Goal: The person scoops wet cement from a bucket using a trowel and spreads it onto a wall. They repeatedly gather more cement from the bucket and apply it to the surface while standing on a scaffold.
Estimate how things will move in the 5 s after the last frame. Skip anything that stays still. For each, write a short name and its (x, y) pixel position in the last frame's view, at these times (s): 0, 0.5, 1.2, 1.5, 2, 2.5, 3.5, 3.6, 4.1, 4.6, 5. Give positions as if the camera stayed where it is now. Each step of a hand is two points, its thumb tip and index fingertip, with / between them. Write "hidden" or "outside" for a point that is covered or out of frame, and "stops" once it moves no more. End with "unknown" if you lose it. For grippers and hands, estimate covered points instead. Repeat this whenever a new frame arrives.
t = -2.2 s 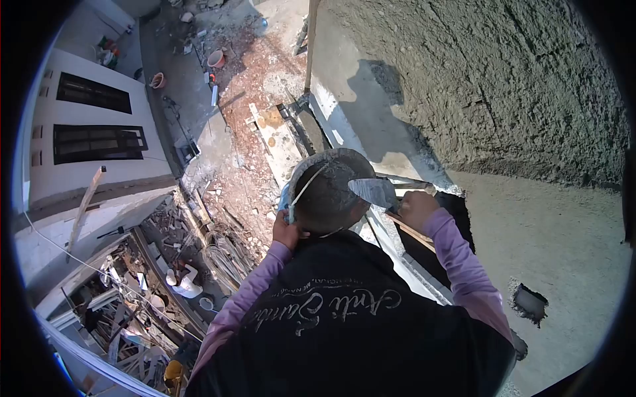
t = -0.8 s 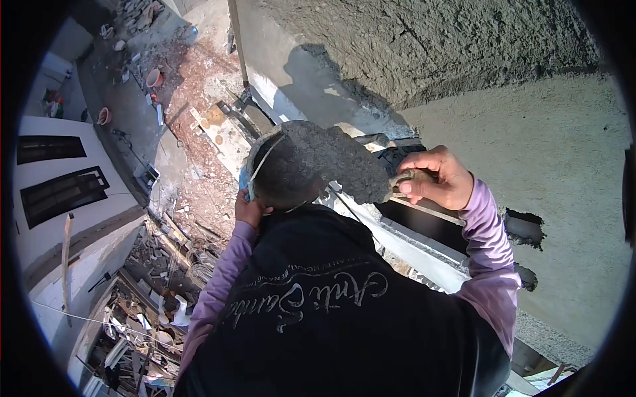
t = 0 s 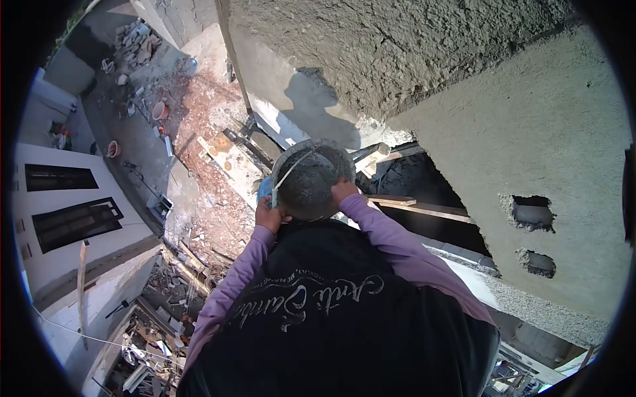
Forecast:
white cement bucket: (312, 180) (308, 184) (274, 172) (271, 175) (288, 174) (305, 179) (262, 181) (263, 182) (263, 177) (292, 173) (297, 178)
wooden-handled trowel: (331, 179) (320, 184) (292, 169) (319, 88) (346, 137) (326, 173) (261, 125) (251, 96) (339, 90) (311, 175) (311, 179)
left hand: (281, 208)/(275, 198) (280, 213)/(274, 204) (255, 213)/(249, 208) (254, 219)/(249, 213) (262, 207)/(258, 201) (278, 209)/(272, 199) (247, 224)/(237, 218) (246, 228)/(234, 224) (248, 217)/(243, 215) (267, 209)/(261, 201) (271, 214)/(266, 207)
right hand: (336, 197)/(338, 192) (323, 207)/(325, 202) (315, 179)/(315, 167) (331, 83)/(332, 91) (368, 149)/(369, 143) (340, 180)/(342, 177) (280, 126)/(281, 118) (268, 90)/(272, 92) (343, 94)/(348, 92) (326, 182)/(325, 173) (311, 206)/(312, 201)

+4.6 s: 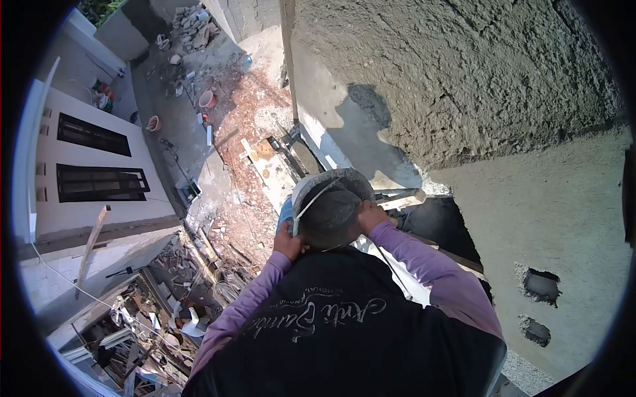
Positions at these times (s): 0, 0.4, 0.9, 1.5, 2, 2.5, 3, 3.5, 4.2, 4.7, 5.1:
white cement bucket: (332, 207) (336, 213) (317, 207) (310, 214) (326, 207) (343, 214) (337, 215) (310, 215) (312, 208) (323, 211) (319, 203)
wooden-handled trowel: (348, 210) (347, 214) (337, 215) (402, 104) (430, 201) (348, 209) (339, 222) (357, 210) (523, 170) (404, 154) (375, 197)
left hand: (301, 236)/(297, 227) (303, 241)/(300, 233) (287, 239)/(283, 230) (284, 241)/(275, 235) (295, 231)/(293, 224) (309, 211)/(307, 201) (300, 218)/(300, 209) (277, 241)/(272, 232) (288, 246)/(284, 232) (281, 242)/(281, 238) (290, 227)/(289, 226)
right hand: (361, 220)/(362, 211) (341, 239)/(344, 234) (352, 228)/(356, 218) (407, 90)/(410, 103) (442, 222)/(443, 217) (353, 237)/(351, 230) (341, 242)/(341, 237) (375, 226)/(377, 214) (531, 177)/(526, 189) (406, 172)/(410, 168) (393, 218)/(393, 211)

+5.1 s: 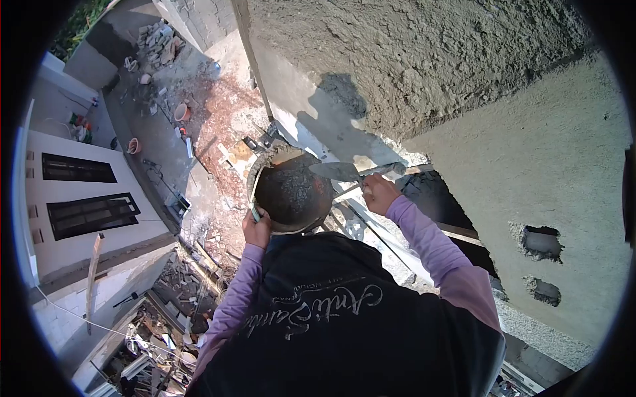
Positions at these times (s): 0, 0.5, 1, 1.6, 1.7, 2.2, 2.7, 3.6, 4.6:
white cement bucket: (290, 190) (308, 175) (294, 172) (288, 168) (291, 163) (244, 109) (208, 68) (218, 72) (176, 49)
wooden-handled trowel: (346, 175) (307, 187) (283, 186) (293, 170) (305, 158) (282, 138) (245, 101) (252, 100) (225, 76)
left hand: (265, 219)/(265, 217) (272, 189)/(274, 186) (248, 195)/(247, 188) (258, 187)/(259, 184) (260, 186)/(262, 183) (233, 131)/(231, 129) (190, 92)/(190, 87) (199, 92)/(201, 89) (171, 67)/(172, 63)
right hand: (368, 193)/(367, 186) (326, 195)/(327, 189) (303, 198)/(301, 192) (315, 176)/(319, 170) (316, 154)/(320, 148) (292, 141)/(300, 137) (252, 95)/(258, 90) (265, 102)/(273, 101) (233, 72)/(237, 71)

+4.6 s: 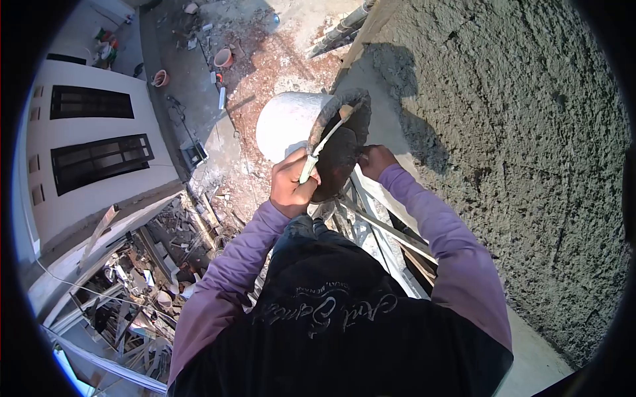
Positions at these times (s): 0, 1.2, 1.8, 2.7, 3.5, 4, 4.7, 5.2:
white cement bucket: (316, 141) (233, 159) (275, 153) (294, 176) (229, 177) (292, 175) (305, 181) (294, 177)
wooden-handled trowel: (346, 153) (367, 62) (319, 153) (311, 188) (425, 94) (332, 162) (363, 188) (309, 188)
left hand: (306, 179)/(311, 178) (225, 184)/(225, 183) (260, 180)/(263, 180) (270, 192)/(274, 192) (217, 198)/(218, 197) (265, 198)/(270, 197) (279, 203)/(284, 204) (271, 200)/(275, 201)
right hand: (361, 160)/(362, 153) (370, 55)/(374, 66) (333, 157)/(335, 149) (323, 202)/(327, 194) (433, 96)/(432, 105) (346, 175)/(352, 165) (365, 211)/(363, 199) (317, 205)/(318, 201)

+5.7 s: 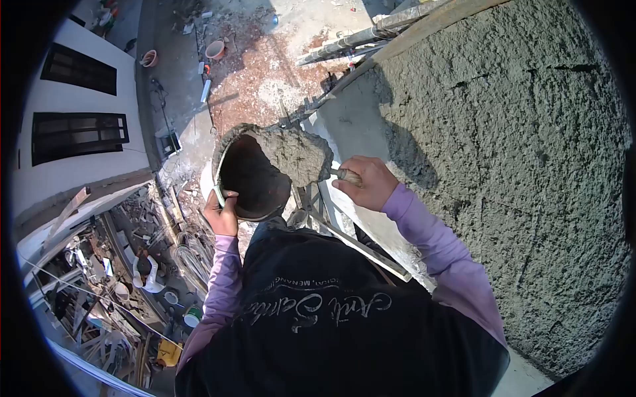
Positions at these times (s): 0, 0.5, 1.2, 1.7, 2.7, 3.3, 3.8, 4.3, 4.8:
white cement bucket: (247, 175) (211, 177) (342, 161) (374, 210) (345, 202) (306, 177) (230, 184) (298, 191) (376, 247)
wooden-handled trowel: (320, 167) (475, 115) (399, 210) (350, 188) (356, 193) (318, 193) (382, 186) (424, 234) (369, 246)
left hand: (231, 198)/(233, 196) (199, 203)/(200, 199) (310, 157)/(309, 141) (344, 208)/(342, 205) (329, 231)/(326, 232) (270, 189)/(267, 176) (209, 204)/(206, 198) (273, 202)/(275, 190) (350, 246)/(351, 244)
right hand: (339, 183)/(347, 175) (485, 121)/(479, 129) (405, 236)/(408, 230) (353, 215)/(356, 204) (362, 211)/(364, 205) (324, 212)/(330, 207) (400, 192)/(396, 194) (425, 263)/(428, 256) (379, 261)/(379, 258)

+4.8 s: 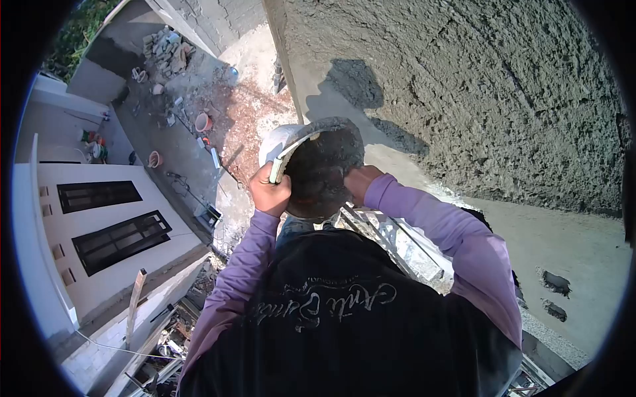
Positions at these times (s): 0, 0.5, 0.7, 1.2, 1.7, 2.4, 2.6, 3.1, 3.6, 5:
white cement bucket: (315, 166) (332, 177) (326, 185) (328, 181) (312, 183) (303, 182) (292, 181) (235, 226) (266, 193) (310, 187)
wooden-handled trowel: (333, 177) (334, 173) (342, 176) (340, 202) (335, 201) (314, 185) (316, 183) (305, 167) (456, 130) (327, 163)
left hand: (283, 175)/(282, 173) (303, 193)/(302, 191) (303, 198)/(298, 200) (306, 195)/(305, 194) (282, 198)/(279, 199) (274, 201)/(270, 192) (266, 198)/(262, 190) (221, 244)/(207, 242) (247, 211)/(238, 201) (293, 209)/(287, 181)
right hand: (354, 187)/(354, 184) (351, 196)/(350, 189) (356, 188)/(355, 178) (343, 213)/(350, 216) (359, 215)/(354, 201) (327, 197)/(330, 195) (331, 197)/(336, 187) (319, 157)/(326, 164) (467, 157)/(466, 151) (342, 186)/(341, 180)

